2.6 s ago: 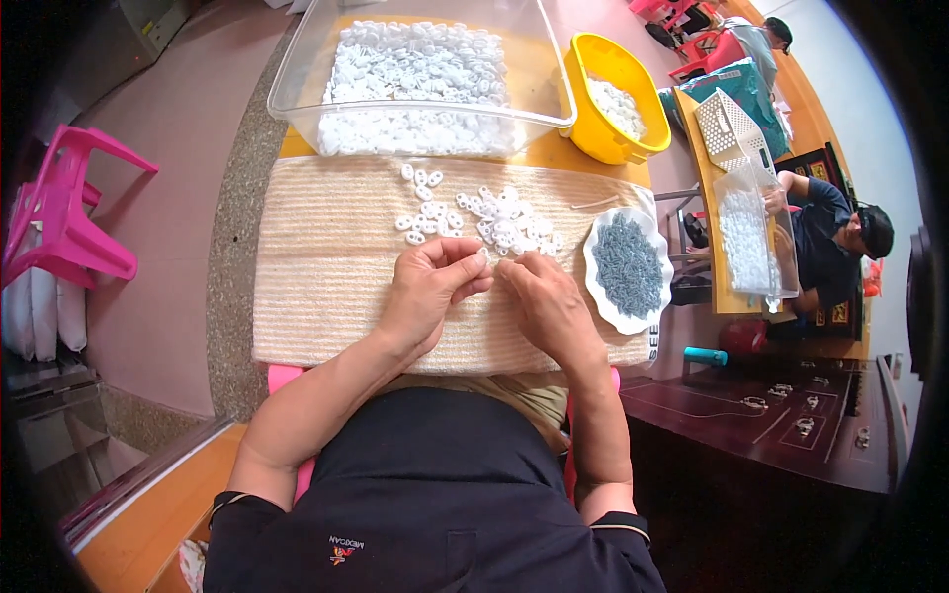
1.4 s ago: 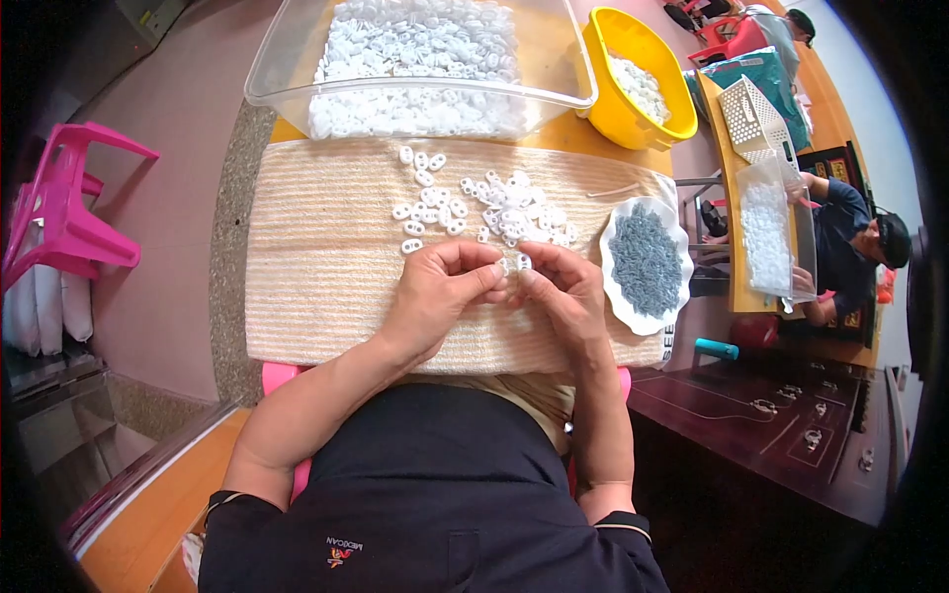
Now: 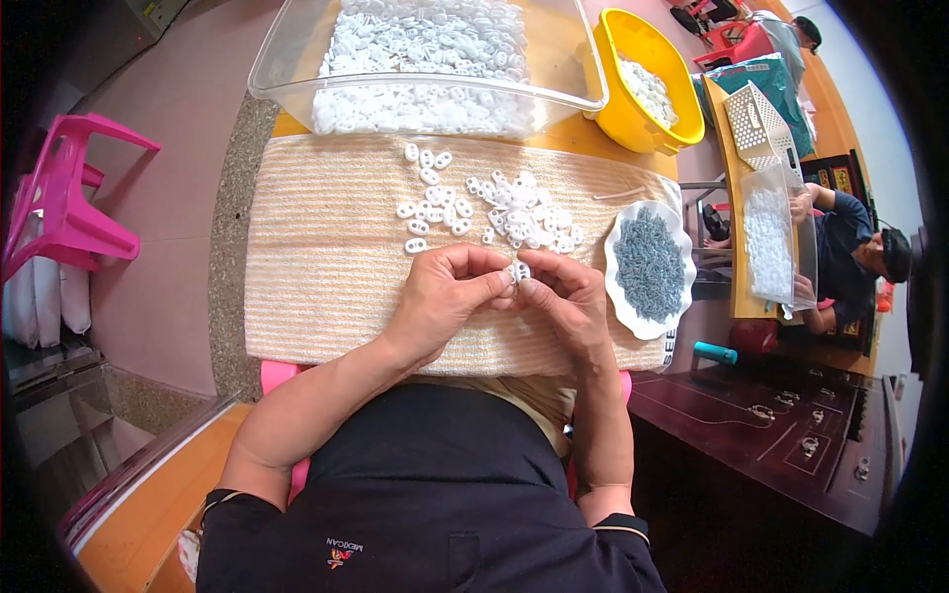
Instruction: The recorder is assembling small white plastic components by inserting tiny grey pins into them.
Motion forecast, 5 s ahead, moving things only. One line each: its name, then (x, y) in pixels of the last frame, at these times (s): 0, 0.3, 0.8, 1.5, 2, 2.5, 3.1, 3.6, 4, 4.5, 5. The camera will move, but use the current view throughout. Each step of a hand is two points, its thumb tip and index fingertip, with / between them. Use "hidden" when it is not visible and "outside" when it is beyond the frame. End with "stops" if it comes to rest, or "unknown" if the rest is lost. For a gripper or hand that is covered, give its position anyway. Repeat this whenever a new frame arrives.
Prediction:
small white plastic base piece: (510, 274) (510, 276) (510, 279) (510, 280) (515, 282) (517, 285) (519, 290) (522, 292) (519, 297) (521, 288) (573, 256)
white oval plastic cover with holes: (522, 271) (522, 273) (522, 276) (523, 278) (524, 281) (526, 284) (527, 292) (531, 292) (527, 297) (524, 289) (576, 257)
left hand: (508, 276)/(511, 268) (507, 277)/(510, 269) (509, 279)/(511, 273) (509, 279)/(514, 274) (509, 282)/(512, 275) (509, 286)/(512, 278) (510, 293)/(513, 285) (516, 293)/(517, 284) (516, 298)/(505, 294) (515, 291)/(509, 290) (511, 279)/(511, 282)
right hand: (524, 284)/(518, 257) (525, 286)/(519, 257) (524, 289)/(518, 262) (523, 290)/(518, 263) (526, 293)/(520, 266) (527, 296)/(521, 269) (525, 306)/(523, 278) (526, 311)/(526, 279) (522, 313)/(517, 282) (519, 307)/(516, 281) (570, 262)/(571, 249)

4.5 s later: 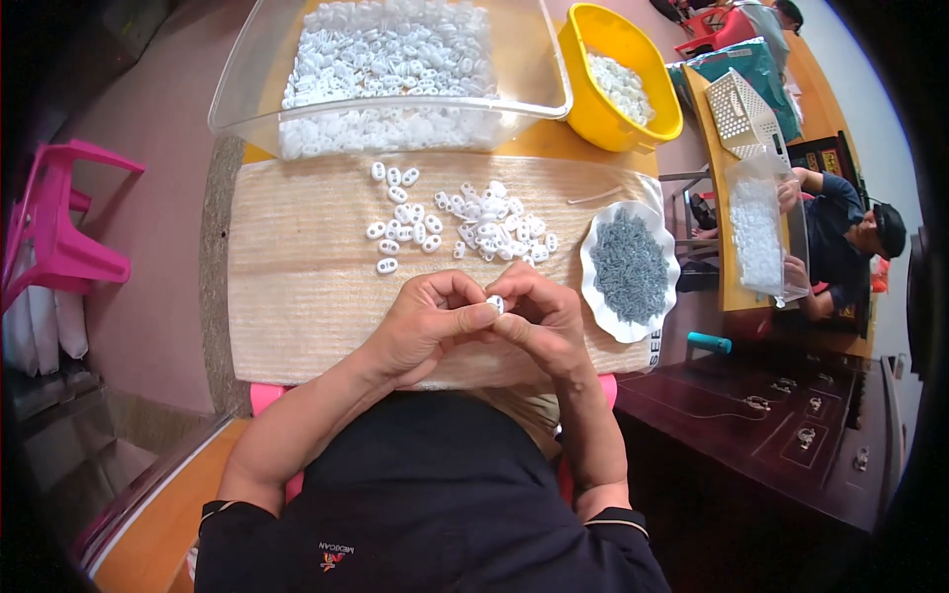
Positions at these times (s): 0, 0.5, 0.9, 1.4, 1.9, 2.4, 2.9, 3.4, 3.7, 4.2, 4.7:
small white plastic base piece: (494, 304) (547, 267) hidden hidden hidden hidden hidden hidden hidden hidden hidden
white oval plastic cover with holes: (497, 304) (551, 267) hidden hidden hidden hidden hidden hidden hidden hidden hidden
small white plastic base piece: hidden hidden hidden hidden hidden (485, 251) (482, 291) hidden hidden hidden hidden
left hand: (488, 307)/(482, 306) (483, 295)/(484, 298) (486, 295)/(485, 299) (465, 271)/(463, 278) (441, 247)/(437, 252) (457, 258)/(458, 258) (470, 276)/(477, 274) (471, 277)/(475, 269) (475, 283)/(478, 278) stops
right hand: (493, 323)/(489, 297) (544, 273)/(545, 259) (658, 121)/(663, 112) (522, 267)/(521, 253) (495, 264)/(500, 257) (497, 261)/(500, 257) (504, 296)/(508, 291) (620, 307)/(628, 295) (620, 301)/(626, 289) (620, 298)/(622, 288) (624, 292)/(625, 291)

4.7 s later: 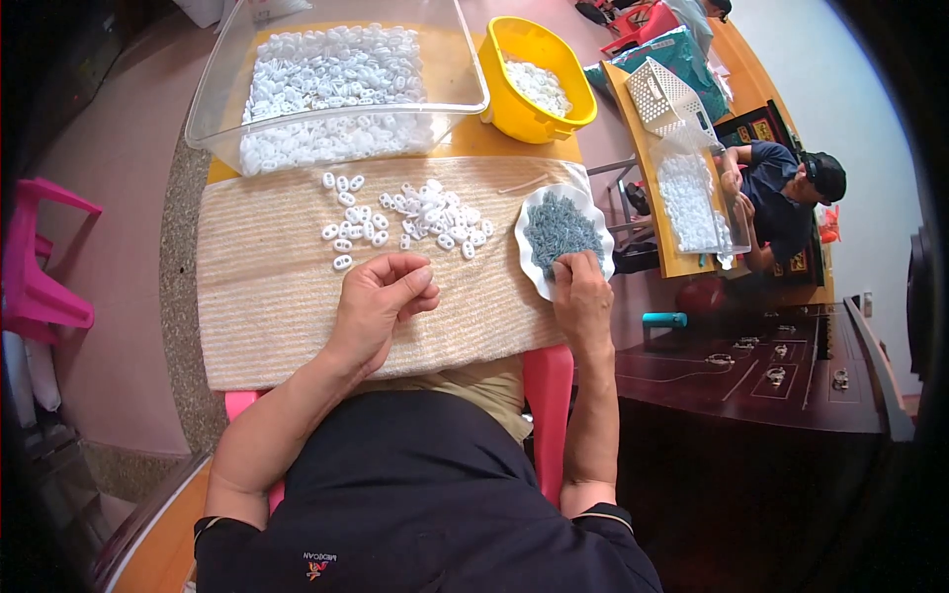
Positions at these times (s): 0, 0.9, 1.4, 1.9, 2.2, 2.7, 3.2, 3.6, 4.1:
pinch of tiny grey pins: (559, 264) (519, 273) (462, 290) (456, 291) (452, 292) (450, 291) hidden hidden hidden
left hand: (425, 272)/(427, 267) (440, 286)/(443, 281) (448, 293)/(448, 290) (450, 300)/(446, 294) (447, 295)/(444, 292) (444, 293)/(442, 289) (443, 301)/(441, 293) (440, 296)/(439, 290) (435, 283)/(432, 279)
right hand: (563, 265)/(564, 265) (524, 276)/(521, 281) (466, 292)/(468, 299) (462, 296)/(462, 303) (459, 296)/(458, 300) (457, 294)/(454, 297) (460, 287)/(452, 309) (460, 290)/(448, 302) (464, 278)/(466, 271)

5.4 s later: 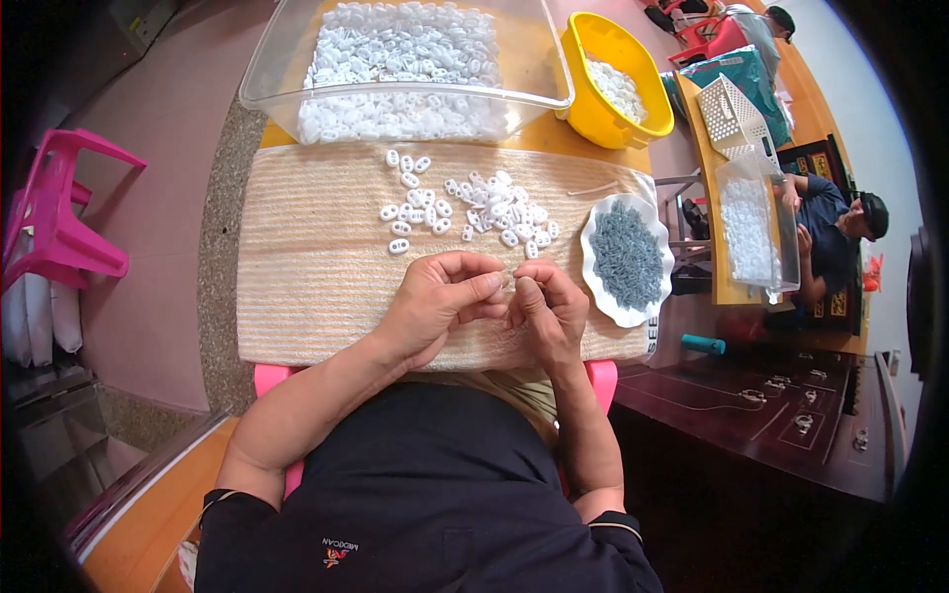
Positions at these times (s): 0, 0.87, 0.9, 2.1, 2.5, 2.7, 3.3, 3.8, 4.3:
left hand: (492, 279)/(499, 270) (497, 286)/(506, 274) (497, 286)/(506, 274) (498, 287)/(506, 277) (498, 289)/(507, 279) (499, 291)/(507, 281) (504, 293)/(512, 283) (506, 300)/(517, 288) (501, 291)/(509, 279)

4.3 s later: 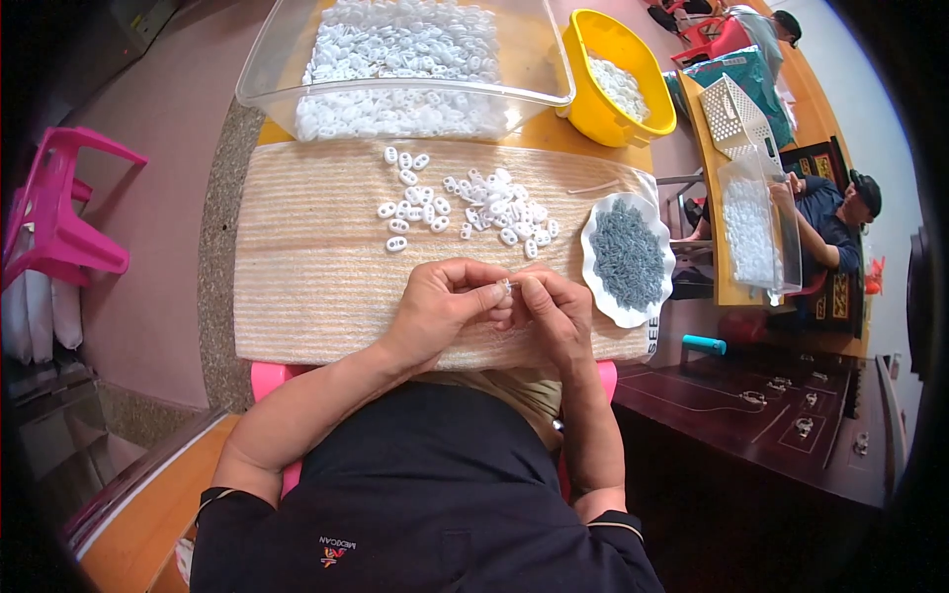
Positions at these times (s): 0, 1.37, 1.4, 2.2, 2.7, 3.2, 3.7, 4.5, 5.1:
white oval plastic cover with holes: (531, 249) (531, 249) (531, 249) (531, 244) (527, 246) (527, 249) (509, 272) stops
left hand: (500, 290)/(508, 278) (503, 295)/(508, 286) (503, 295)/(508, 286) (493, 280)/(498, 271) stops
right hand: (527, 279)/(507, 281) (516, 287)/(508, 293) (515, 287)/(507, 293) (536, 256)/(541, 249) (535, 253)/(539, 243) (532, 259)/(535, 250) (514, 279)/(509, 258) (520, 284)/(516, 257) (518, 287)/(515, 261)

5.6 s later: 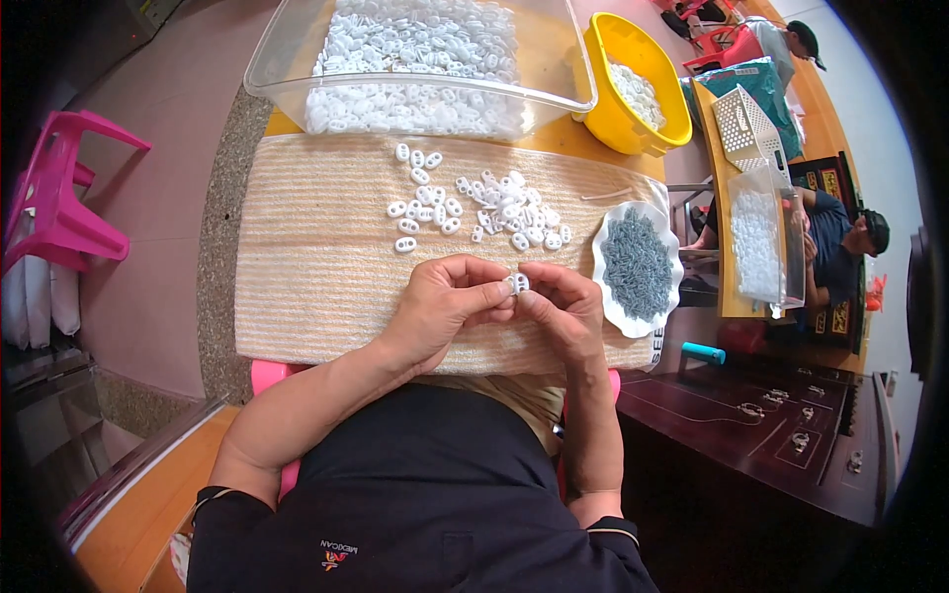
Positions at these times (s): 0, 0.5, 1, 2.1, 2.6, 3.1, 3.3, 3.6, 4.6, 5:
small white plastic base piece: (512, 285) (512, 288) (519, 293) (522, 293) (670, 137) hidden hidden hidden hidden hidden
white oval plastic cover with holes: (520, 283) (521, 286) (527, 293) (525, 294) (673, 137) hidden hidden hidden hidden hidden
left hand: (505, 286)/(506, 280) (507, 287)/(507, 279) (511, 291)/(513, 285) (513, 298)/(510, 296) (514, 296)/(513, 294) (496, 269)/(494, 269) stops
right hand: (522, 296)/(519, 272) (523, 298)/(520, 270) (527, 306)/(525, 275) (520, 310)/(515, 290) (669, 150)/(670, 145) (568, 266)/(571, 252) (545, 283)/(545, 265) (547, 270)/(552, 255) (574, 242)/(574, 238) (525, 243)/(526, 227)

